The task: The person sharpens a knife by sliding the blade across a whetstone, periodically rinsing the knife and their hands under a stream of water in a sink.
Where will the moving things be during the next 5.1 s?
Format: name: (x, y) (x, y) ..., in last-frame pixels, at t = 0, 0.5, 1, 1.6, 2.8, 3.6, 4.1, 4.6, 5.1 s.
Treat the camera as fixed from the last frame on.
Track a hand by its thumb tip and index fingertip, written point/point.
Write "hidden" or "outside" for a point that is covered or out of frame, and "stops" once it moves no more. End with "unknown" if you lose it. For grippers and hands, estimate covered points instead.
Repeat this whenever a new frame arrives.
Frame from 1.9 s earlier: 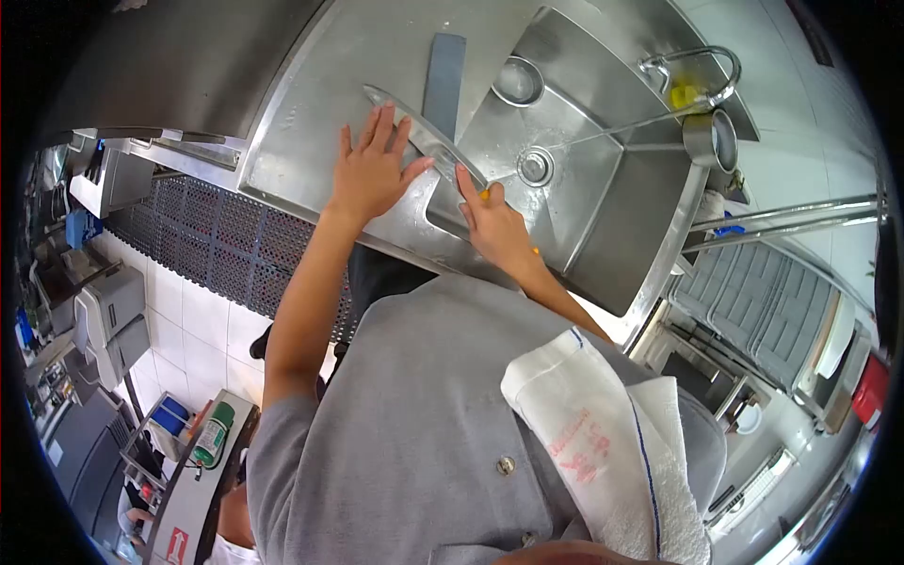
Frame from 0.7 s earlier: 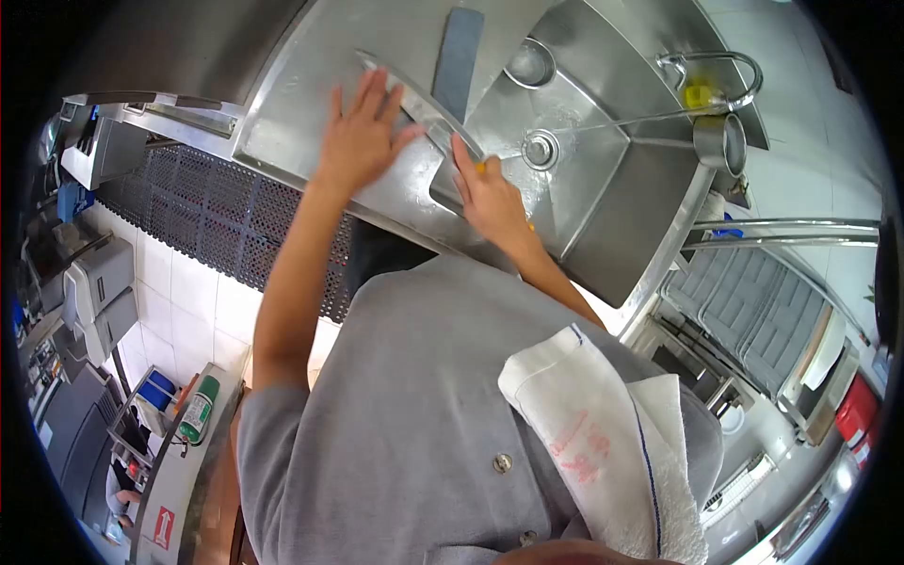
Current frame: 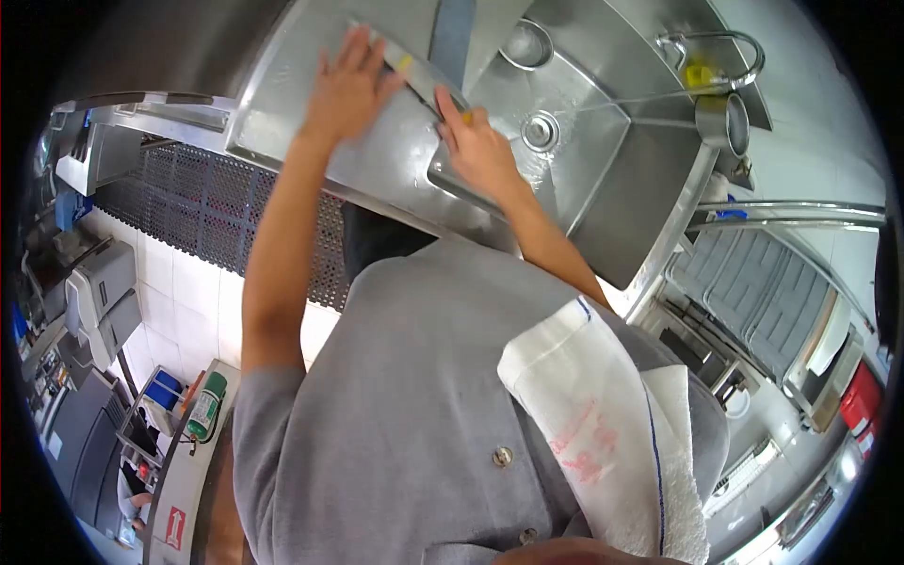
knife with yellow handle: (435, 93) (442, 102) (496, 132) (503, 138) (457, 80) (446, 79) (501, 154) (499, 145) (483, 127)
left hand: (402, 83)/(381, 42) (406, 96)/(384, 53) (472, 136)/(457, 85) (484, 141)/(468, 84) (422, 81)/(404, 45) (415, 76)/(400, 40) (475, 150)/(461, 105) (465, 141)/(458, 95) (450, 121)/(438, 77)
right hand: (445, 135)/(444, 95) (450, 142)/(447, 105) (504, 190)/(509, 149) (511, 191)/(516, 151) (463, 134)/(464, 92) (451, 125)/(450, 85) (502, 204)/(507, 162) (501, 193)/(503, 151) (487, 175)/(489, 132)

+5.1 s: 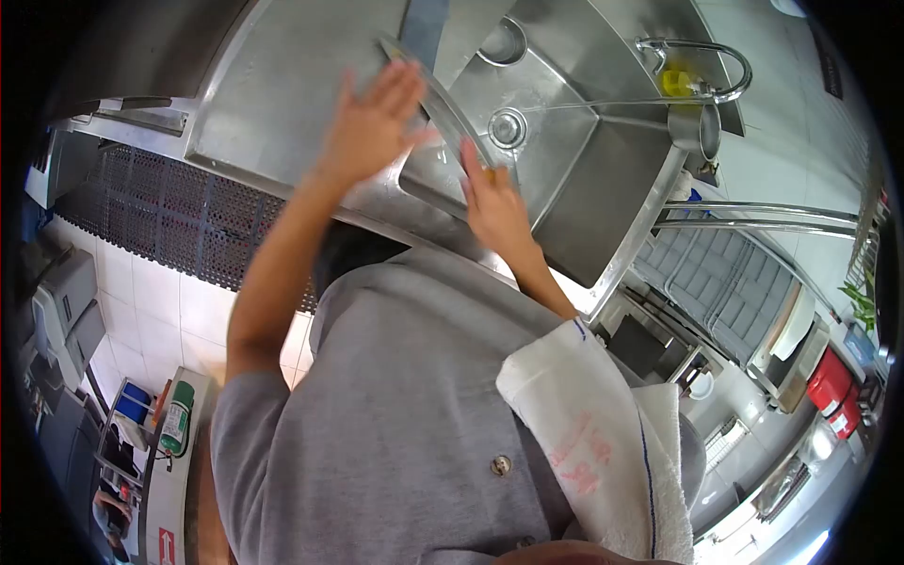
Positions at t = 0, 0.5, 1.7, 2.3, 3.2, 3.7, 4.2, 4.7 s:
knife with yellow handle: (460, 133) (444, 116) (454, 51) (466, 83) (522, 83) (570, 137) (555, 133) (483, 95)
left hand: (426, 125)/(415, 78) (410, 103)/(396, 60) (446, 32)/outside (452, 64)/(442, 21) (528, 8)/(509, 22) (614, 88)/(576, 67) (594, 79)/(559, 65) (462, 54)/(452, 5)
right hand: (462, 182)/(466, 137) (448, 165)/(449, 121) (464, 68)/(471, 82) (477, 101)/(480, 109) (522, 110)/(511, 126) (556, 166)/(544, 185) (547, 165)/(536, 186) (490, 92)/(498, 102)

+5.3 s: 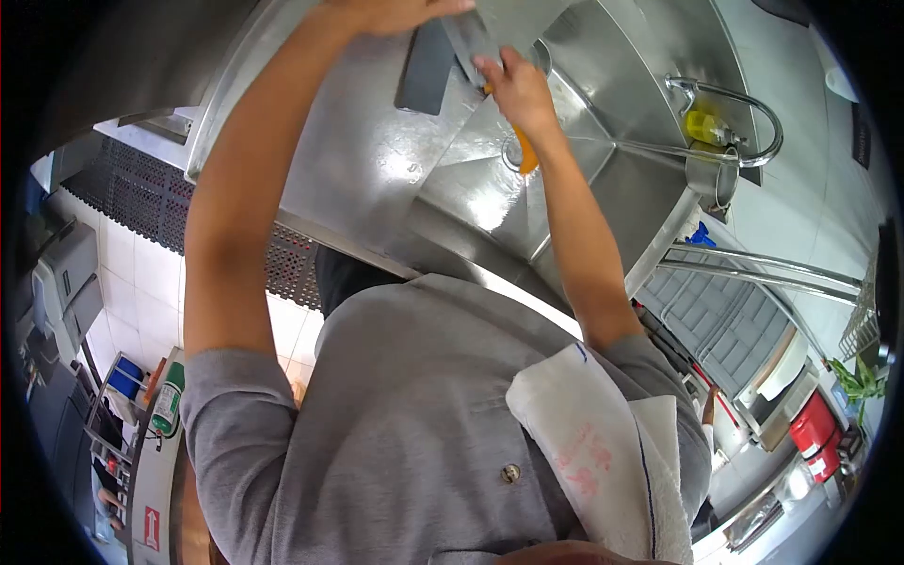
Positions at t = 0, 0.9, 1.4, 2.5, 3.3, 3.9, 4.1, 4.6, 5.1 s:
knife with yellow handle: (475, 51) (484, 104) (448, 44) (470, 123) (476, 85) (490, 95) (504, 173) (500, 108) (504, 167)
left hand: (460, 23)/outside (458, 96)/(443, 39) outside (437, 92)/(429, 42) (469, 83)/(449, 25) (483, 89)/(464, 33) (489, 172)/(463, 107) (480, 101)/(466, 46) (475, 155)/(460, 86)
right hand: (478, 74)/(494, 86) (484, 126)/(501, 131) (445, 29)/(475, 43) (468, 138)/(489, 140) (479, 111)/(500, 118) (498, 124)/(518, 134) (509, 178)/(527, 181) (502, 145)/(522, 152) (511, 175)/(529, 177)

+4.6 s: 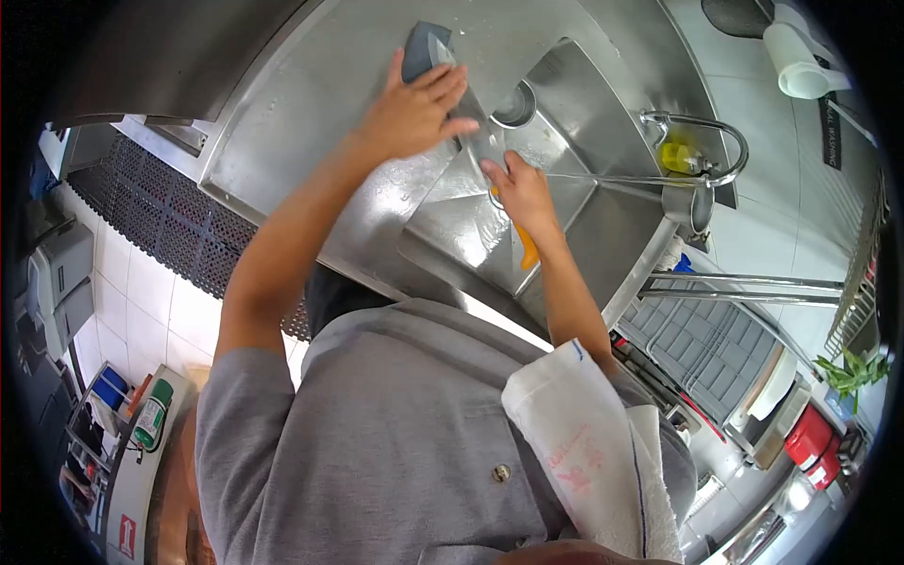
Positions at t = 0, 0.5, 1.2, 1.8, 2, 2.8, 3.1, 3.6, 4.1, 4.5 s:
knife with yellow handle: (484, 144) (486, 198) (442, 89) (432, 44) (442, 117) (439, 37) (438, 159) (470, 21) (432, 112) (421, 140)
gray rectangular whetstone: (420, 73) (420, 73) (420, 73) (420, 73) (420, 73) (420, 73) (420, 73) (412, 46) (407, 113) (405, 118)
left hand: (466, 137)/(456, 87) (461, 185)/(450, 123) (435, 69)/(417, 29) (439, 19)/(410, 5) (430, 100)/(414, 49) (446, 18)/outside (432, 129)/(422, 78) (419, 77)/(388, 52) (406, 139)/(374, 95) (385, 143)/(377, 98)
right hand: (485, 178)/(504, 185) (493, 205)/(510, 209) (445, 108)/(466, 115) (433, 64)/(455, 73) (442, 131)/(455, 132) (437, 59)/(460, 70) (449, 176)/(459, 169) (465, 31)/(480, 43) (445, 168)/(444, 112) (439, 191)/(429, 148)

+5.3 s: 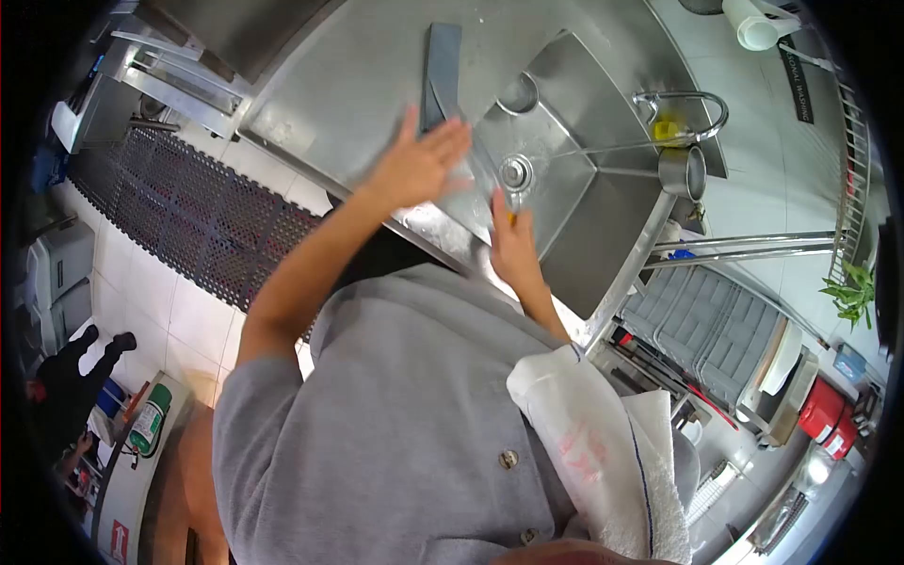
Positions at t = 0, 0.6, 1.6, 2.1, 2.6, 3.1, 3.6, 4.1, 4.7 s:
knife with yellow handle: (489, 175) (447, 110) (431, 114) (489, 191) (495, 192) (491, 178) (461, 154) (433, 110) (440, 116)
left hand: (466, 182)/(465, 139) (431, 117)/(420, 80) (406, 119)/(394, 81) (460, 186)/(453, 140) (463, 198)/(470, 157) (461, 195)/(468, 151) (423, 145)/(418, 104) (408, 124)/(401, 83) (420, 124)/(408, 85)
right hand: (496, 231)/(501, 189) (463, 169)/(461, 124) (446, 172)/(441, 129) (494, 232)/(492, 191) (504, 242)/(506, 201) (503, 242)/(503, 201) (467, 197)/(466, 155) (445, 167)/(443, 124) (453, 182)/(453, 138)

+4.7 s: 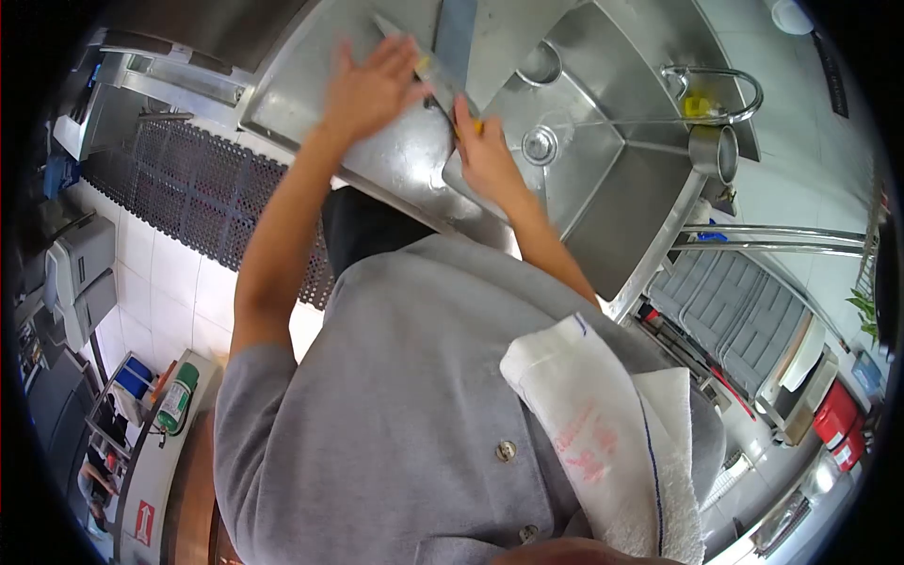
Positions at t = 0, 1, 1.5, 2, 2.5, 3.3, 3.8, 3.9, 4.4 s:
knife with yellow handle: (451, 93) (457, 91) (442, 84) (503, 170) (462, 111) (454, 68) (483, 132) (513, 173) (490, 99)
left hand: (429, 103)/(414, 62) (431, 103)/(423, 62) (418, 97)/(414, 60) (473, 173)/(475, 131) (439, 120)/(440, 79) (418, 53)/(421, 15) (475, 105)/(473, 68) (490, 165)/(488, 121) (474, 76)/(469, 42)
right hand: (468, 161)/(466, 116) (475, 159)/(475, 112) (462, 149)/(461, 104) (508, 227)/(511, 182) (477, 175)/(480, 127) (464, 119)/(467, 76) (501, 145)/(508, 153) (525, 193)/(531, 202) (498, 117)/(503, 129)

